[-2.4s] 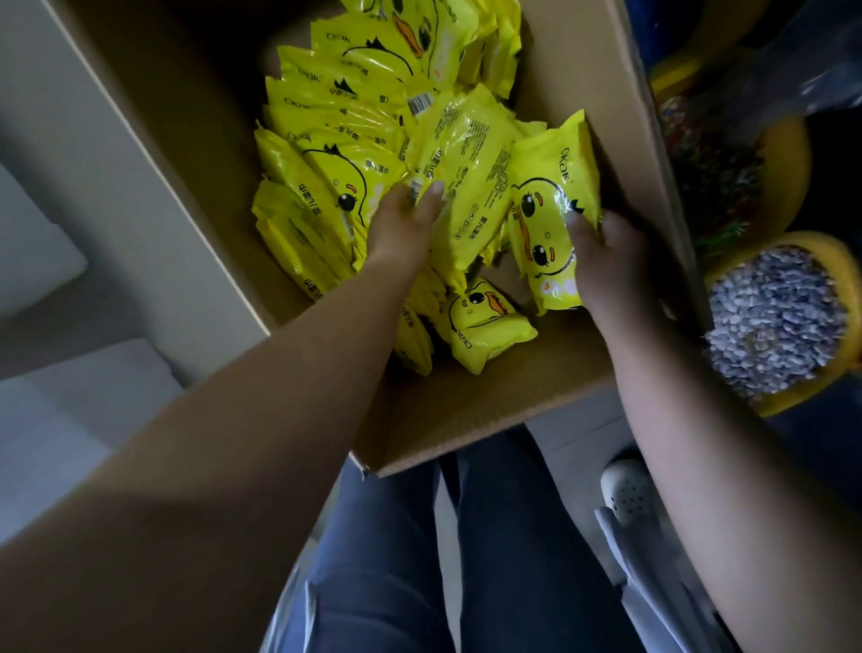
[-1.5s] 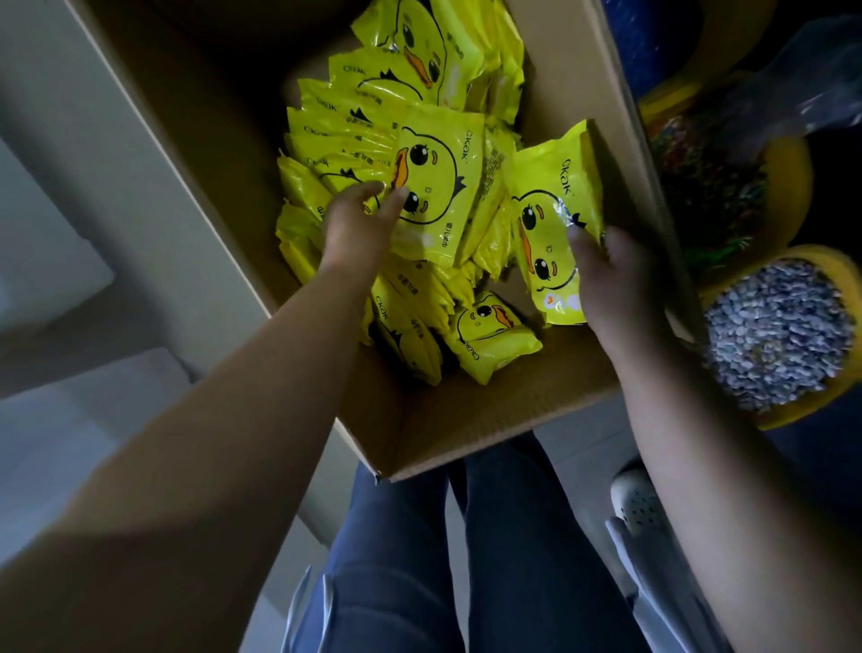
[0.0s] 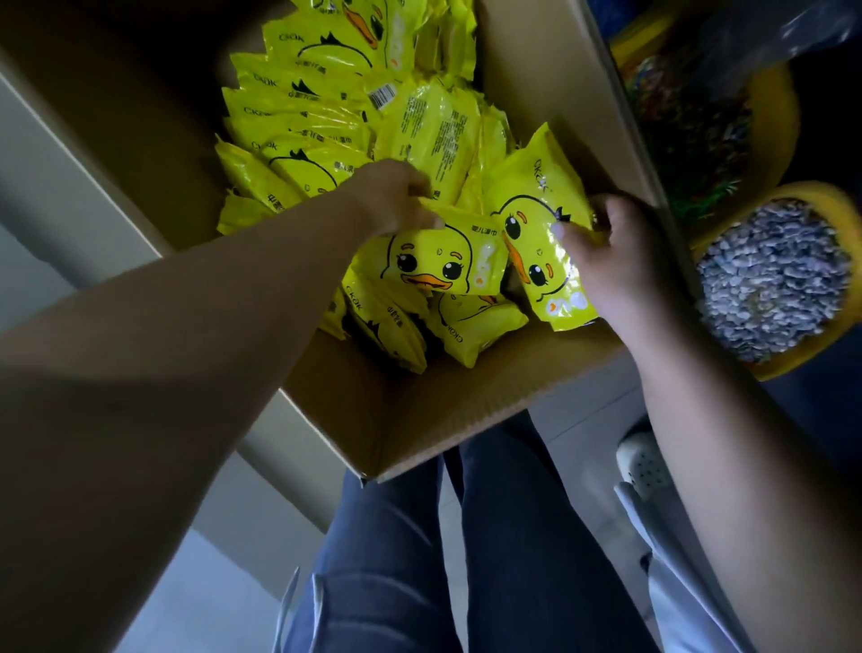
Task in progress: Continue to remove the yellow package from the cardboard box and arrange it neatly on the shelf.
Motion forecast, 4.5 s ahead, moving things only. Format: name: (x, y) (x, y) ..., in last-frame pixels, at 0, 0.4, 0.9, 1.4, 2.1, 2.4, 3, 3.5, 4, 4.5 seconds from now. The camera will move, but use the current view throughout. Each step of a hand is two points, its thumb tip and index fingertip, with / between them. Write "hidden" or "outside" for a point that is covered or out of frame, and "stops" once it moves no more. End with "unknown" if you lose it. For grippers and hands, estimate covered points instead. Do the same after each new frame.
yellow duck wipes pack: (545, 229) (544, 208) hidden hidden hidden hidden hidden hidden hidden hidden
yellow duck wipes pack: (434, 256) (389, 257) hidden hidden hidden hidden hidden hidden hidden hidden
left hand: (447, 216)/(428, 188) (407, 224)/(354, 235) unknown
right hand: (557, 212)/(565, 211) (574, 170)/(592, 235) unknown

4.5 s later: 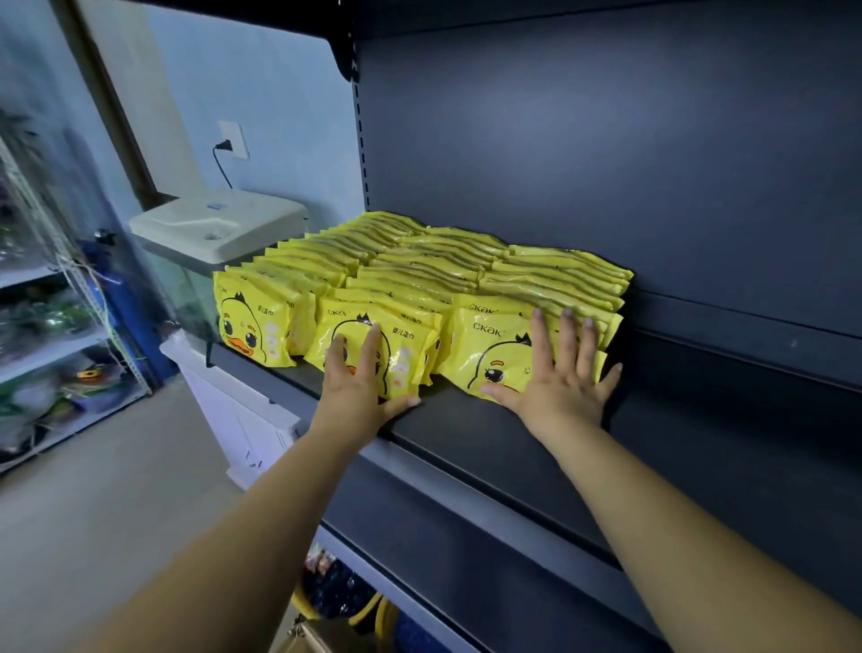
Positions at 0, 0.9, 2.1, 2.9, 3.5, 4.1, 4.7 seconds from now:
left hand: (418, 391)/(371, 318) (417, 405)/(347, 345) outside outside outside outside outside
right hand: (477, 380)/(544, 303) (452, 371)/(492, 304) outside outside outside outside outside

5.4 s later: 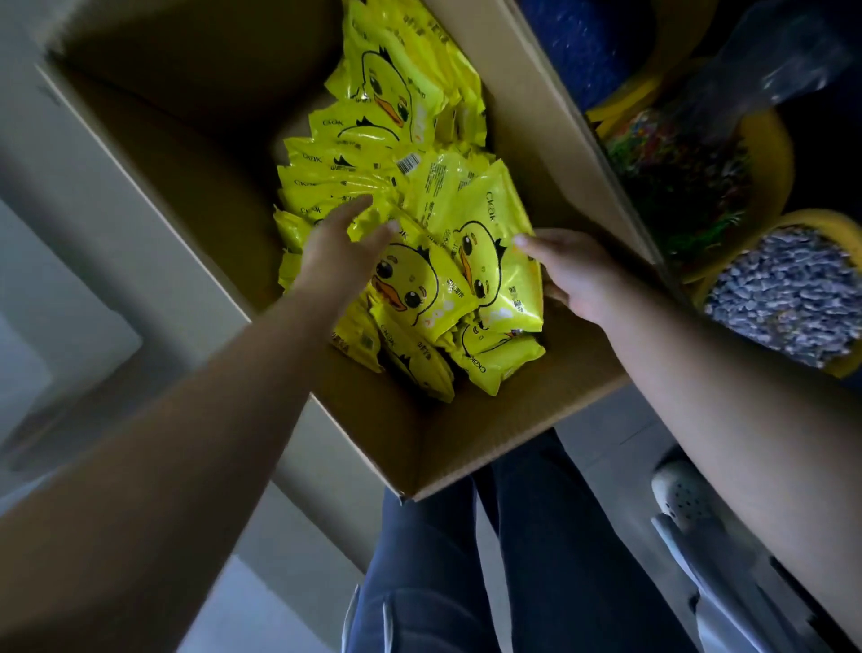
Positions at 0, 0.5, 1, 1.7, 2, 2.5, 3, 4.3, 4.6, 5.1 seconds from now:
yellow duck wipes pack: (411, 273) (411, 287) (383, 292) hidden hidden hidden hidden hidden hidden hidden
yellow duck wipes pack: (494, 252) (500, 235) (522, 215) hidden hidden hidden hidden hidden hidden hidden
left hand: (395, 209)/(364, 182) (413, 253)/(406, 206) (374, 261)/(350, 251) unknown
right hand: (516, 238)/(506, 237) (501, 241)/(520, 227) (533, 223)/(543, 201) unknown

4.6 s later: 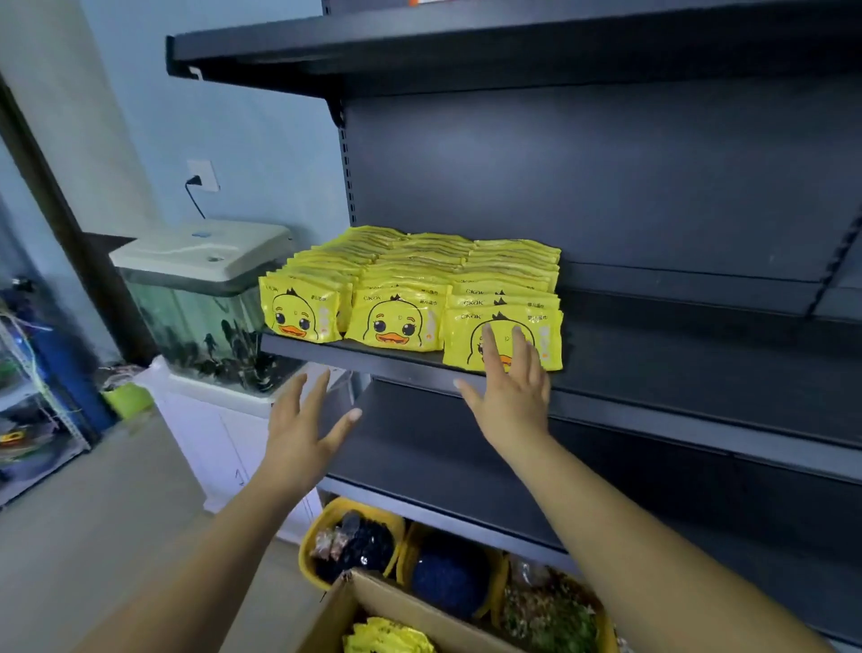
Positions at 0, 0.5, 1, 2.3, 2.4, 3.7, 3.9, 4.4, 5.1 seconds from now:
left hand: (352, 408)/(321, 362) (364, 324)/(324, 280) (378, 321)/(331, 276) outside outside outside outside outside outside
right hand: (459, 371)/(487, 317) (448, 312)/(486, 285) (456, 296)/(489, 280) outside outside outside outside outside outside

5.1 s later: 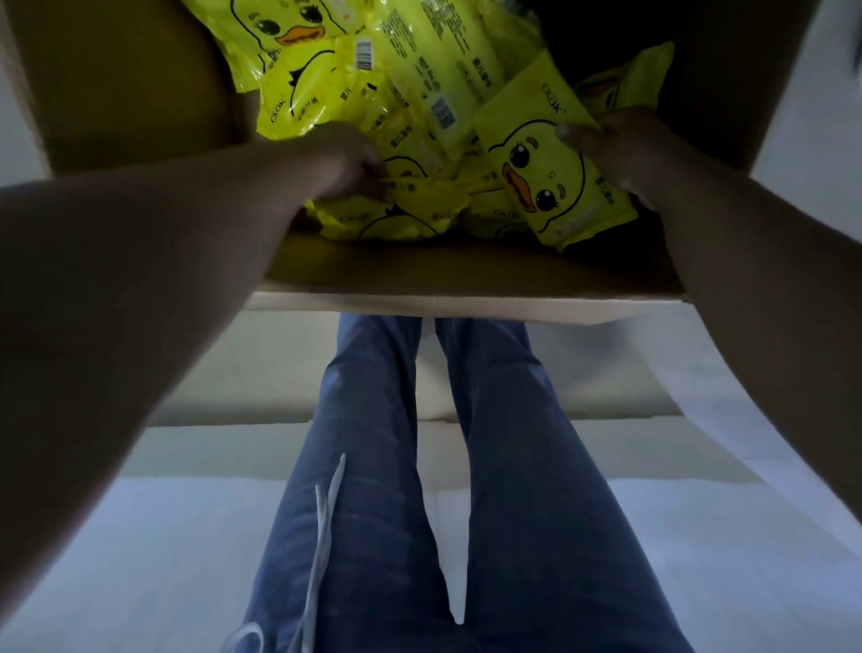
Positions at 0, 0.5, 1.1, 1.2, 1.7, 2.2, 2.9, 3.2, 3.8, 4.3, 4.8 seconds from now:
yellow duck wipes pack: (552, 155) (550, 136) outside hidden hidden hidden hidden hidden hidden hidden hidden
yellow duck wipes pack: (388, 206) (382, 148) hidden hidden hidden hidden hidden hidden hidden hidden hidden
left hand: (398, 192)/(386, 177) (388, 148)/(351, 76) outside unknown
right hand: (553, 118)/(559, 135) (562, 95)/(559, 118) outside unknown

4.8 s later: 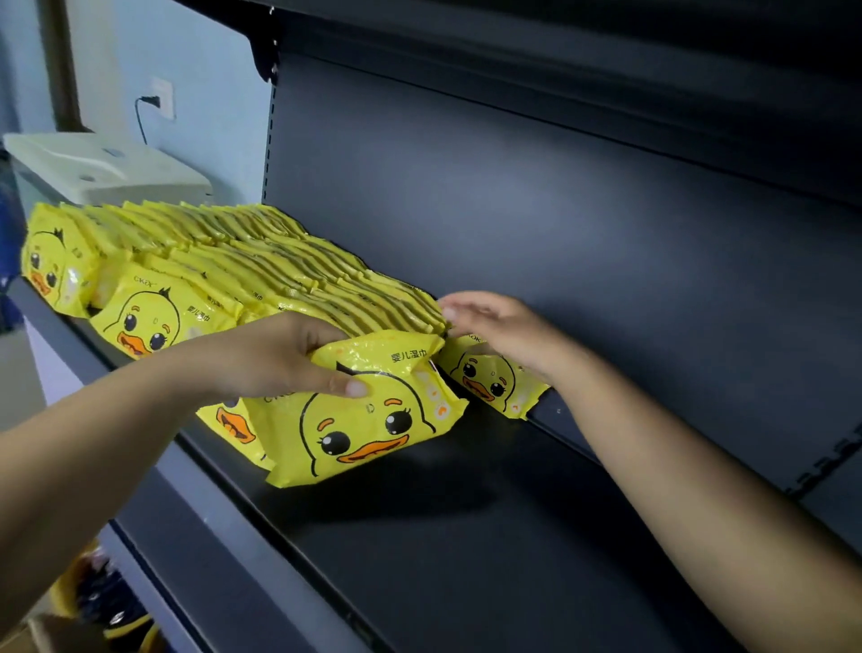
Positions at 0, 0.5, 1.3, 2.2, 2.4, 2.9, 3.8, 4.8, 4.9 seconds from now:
yellow duck wipes pack: (357, 408) (474, 401) (474, 375) hidden hidden hidden hidden hidden hidden
left hand: (377, 398)/(378, 381) (400, 423)/(402, 366) (244, 459)/(257, 415) outside outside outside outside outside outside
right hand: (436, 309)/(427, 303) (496, 395)/(495, 393) (470, 366)/(497, 345) outside outside outside outside outside outside

